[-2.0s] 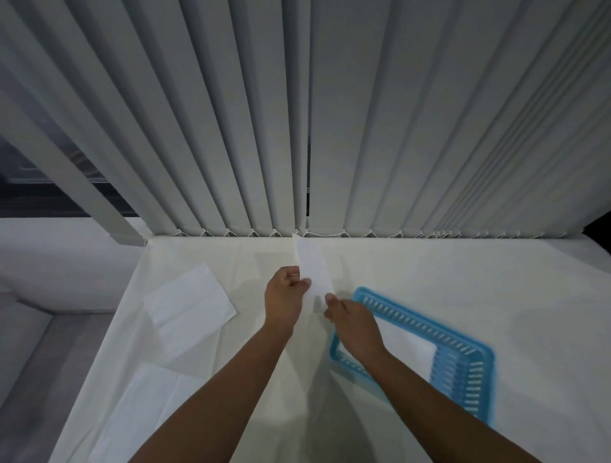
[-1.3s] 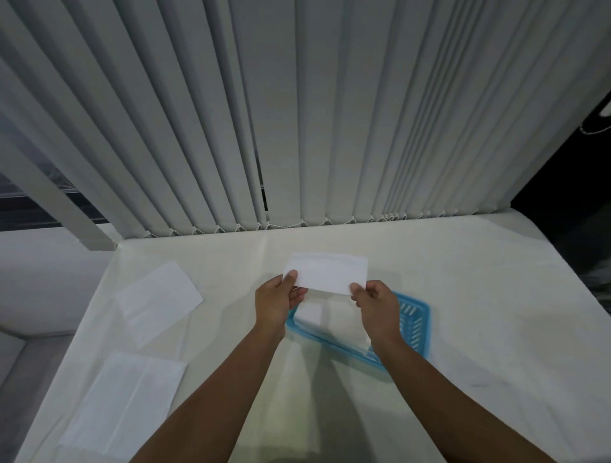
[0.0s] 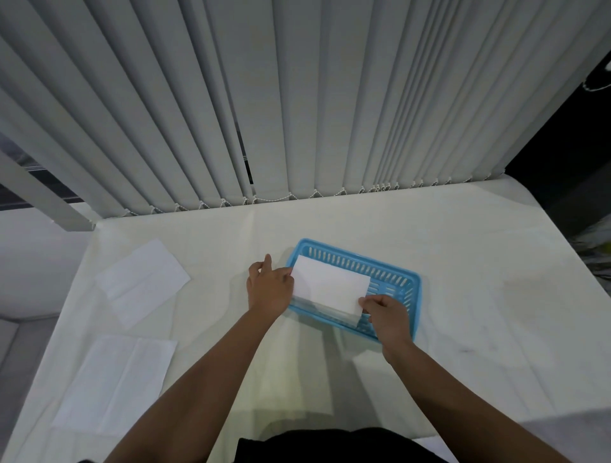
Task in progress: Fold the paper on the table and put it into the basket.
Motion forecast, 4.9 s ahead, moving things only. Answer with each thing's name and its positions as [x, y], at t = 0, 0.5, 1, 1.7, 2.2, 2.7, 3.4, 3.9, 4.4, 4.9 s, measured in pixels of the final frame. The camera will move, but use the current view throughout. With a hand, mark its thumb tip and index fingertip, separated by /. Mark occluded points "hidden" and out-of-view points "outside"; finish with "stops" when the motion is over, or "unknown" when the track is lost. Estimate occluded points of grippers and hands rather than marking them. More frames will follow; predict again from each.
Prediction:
white paper sheet: [329, 284] [329, 284] [227, 301] stops
blue plastic basket: [352, 292] [352, 292] [352, 292] [352, 292] [350, 293] [345, 294] [243, 309] [226, 318] stops
left hand: [283, 272]/[290, 267] [285, 277]/[289, 270] [308, 300]/[288, 264] [291, 289]/[283, 271] [286, 270]/[282, 263] [275, 273]/[289, 277] [169, 283]/[188, 289] [149, 294]/[167, 303] [97, 376]/[76, 359] [73, 408]/[69, 386]
right hand: [362, 298]/[361, 302] [362, 301]/[369, 301] [346, 315]/[356, 291] [349, 316]/[356, 296] [380, 304]/[397, 282] [382, 306]/[399, 293] [275, 324]/[302, 309] [249, 342]/[291, 328] [130, 357]/[134, 322] [111, 352]/[98, 331]

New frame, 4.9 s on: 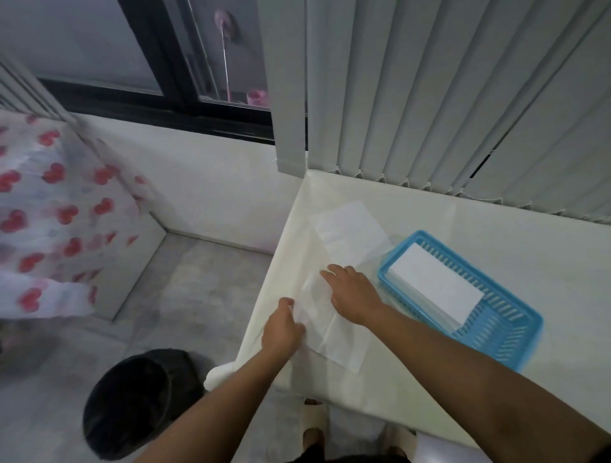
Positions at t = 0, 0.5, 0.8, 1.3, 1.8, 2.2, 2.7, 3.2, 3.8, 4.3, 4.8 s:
white paper sheet: [331, 323] [327, 316] [329, 324] [329, 330] [332, 328] [328, 293] [334, 274] [351, 274] [406, 264] [441, 283] [439, 281]
left hand: [301, 323]/[294, 304] [295, 294]/[298, 293] [324, 323]/[316, 319] [309, 309]/[313, 302] [308, 312]/[310, 304] [316, 290]/[310, 279] [335, 279]/[331, 278] [334, 263]/[339, 263] [373, 246]/[372, 255] [385, 247]/[398, 251] [395, 248]/[400, 249]
right hand: [335, 289]/[323, 266] [338, 272]/[338, 274] [354, 309]/[349, 303] [350, 318]/[345, 300] [364, 325]/[361, 303] [363, 320]/[358, 313] [346, 298]/[338, 308] [368, 295]/[367, 297] [428, 289]/[440, 303] [476, 310]/[475, 315] [469, 302]/[470, 306]

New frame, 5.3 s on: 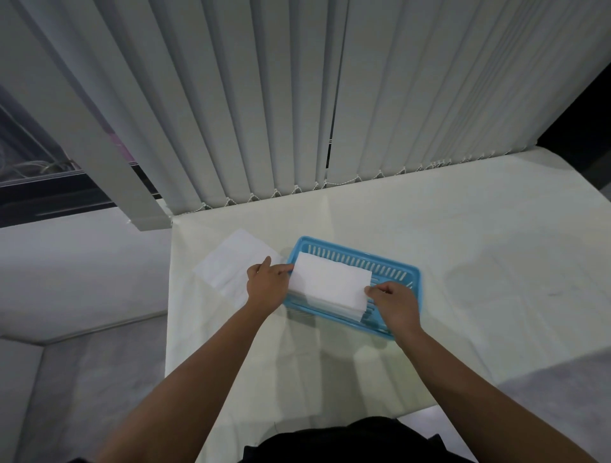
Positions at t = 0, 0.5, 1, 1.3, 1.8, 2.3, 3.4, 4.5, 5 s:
white paper sheet: [330, 282] [331, 282] [331, 283] [319, 287] stops
white paper sheet: [235, 264] [235, 264] [235, 264] [235, 264] [235, 264] [242, 262] [231, 264] [213, 254] [210, 253]
left hand: [275, 268]/[289, 263] [280, 274]/[289, 265] [284, 274]/[288, 265] [294, 281]/[298, 260] [271, 275]/[279, 254] [220, 272]/[205, 258] [215, 273]/[226, 268] [212, 260]/[210, 250] [202, 252]/[210, 248]
right hand: [368, 286]/[370, 295] [367, 295]/[372, 308] [368, 297]/[370, 308] [347, 298]/[357, 272] [341, 289]/[352, 258] [263, 248]/[262, 227] [264, 258]/[257, 260] [231, 277]/[230, 300] [246, 261]/[251, 273]

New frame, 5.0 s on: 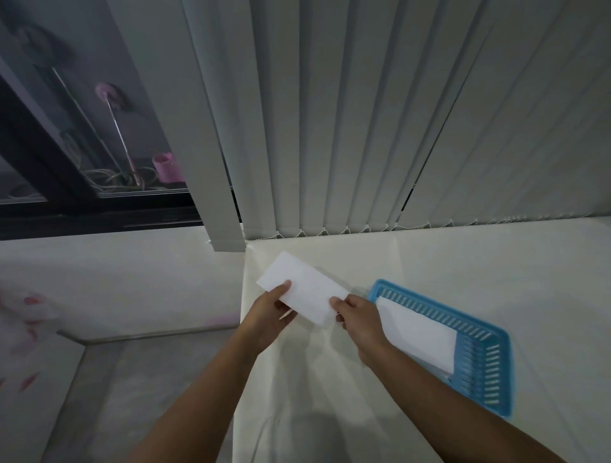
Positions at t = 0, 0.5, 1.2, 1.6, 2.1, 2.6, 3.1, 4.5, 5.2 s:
white paper sheet: [303, 288] [386, 304] [421, 335] [419, 335] stops
blue plastic basket: [439, 345] [439, 345] [439, 345] [439, 345] [439, 345] [439, 345] [439, 345] [539, 285] outside
left hand: [292, 285]/[297, 281] [347, 289]/[352, 293] [363, 313]/[368, 310] [365, 312]/[369, 311] [367, 315]/[368, 312] [376, 319]/[375, 294] [378, 322]/[379, 300] [501, 264]/[465, 251] [597, 238]/[554, 226]
right hand: [333, 300]/[339, 313] [417, 311]/[419, 319] [456, 340]/[458, 347] [454, 340]/[453, 346] [451, 335]/[453, 346] [439, 343]/[461, 314] [440, 354]/[446, 322] [590, 285]/[594, 288] outside

